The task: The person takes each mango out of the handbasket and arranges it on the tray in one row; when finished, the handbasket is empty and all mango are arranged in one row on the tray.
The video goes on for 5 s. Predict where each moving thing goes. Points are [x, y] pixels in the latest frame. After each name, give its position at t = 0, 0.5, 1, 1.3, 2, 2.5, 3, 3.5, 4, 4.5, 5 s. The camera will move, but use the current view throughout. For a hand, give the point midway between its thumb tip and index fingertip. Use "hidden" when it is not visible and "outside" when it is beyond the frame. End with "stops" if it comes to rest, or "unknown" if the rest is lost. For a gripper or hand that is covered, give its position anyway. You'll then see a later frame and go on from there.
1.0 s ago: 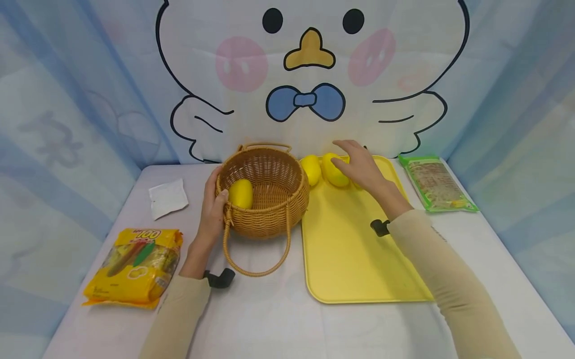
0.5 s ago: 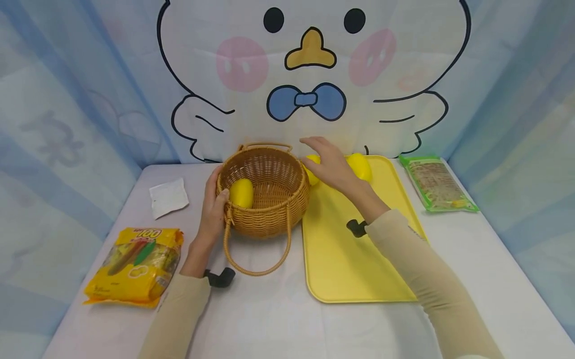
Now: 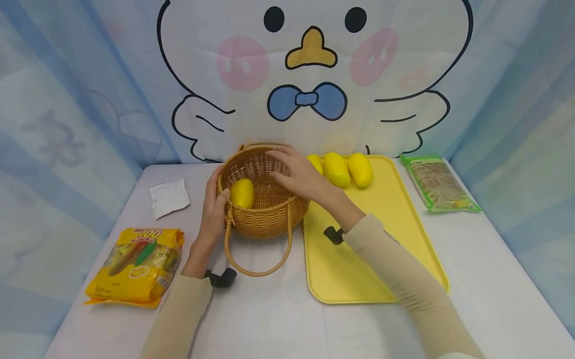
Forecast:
yellow mango: [242, 194] [242, 194] [242, 194] [241, 196] [243, 198] [249, 196] [252, 196] [252, 197] [251, 186] [255, 175] [267, 158]
right hand: [271, 163] [253, 177] [246, 183] [243, 191] [245, 199] [248, 200] [252, 191] [255, 193] [253, 184] [255, 175] [267, 158]

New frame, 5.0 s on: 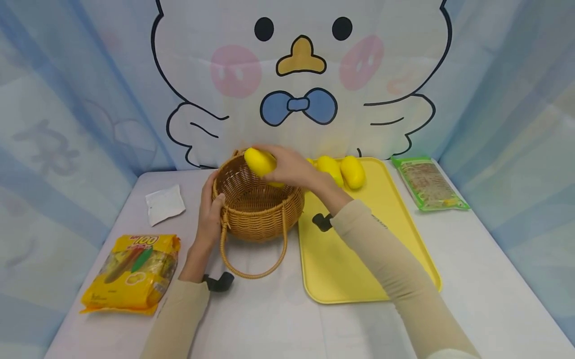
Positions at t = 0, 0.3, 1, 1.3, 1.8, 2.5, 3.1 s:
yellow mango: [260, 162] [268, 153] [295, 142] [314, 145] [342, 149] [366, 156] [375, 168]
right hand: [260, 162] [267, 153] [293, 141] [313, 144] [341, 147] [367, 153] [376, 166]

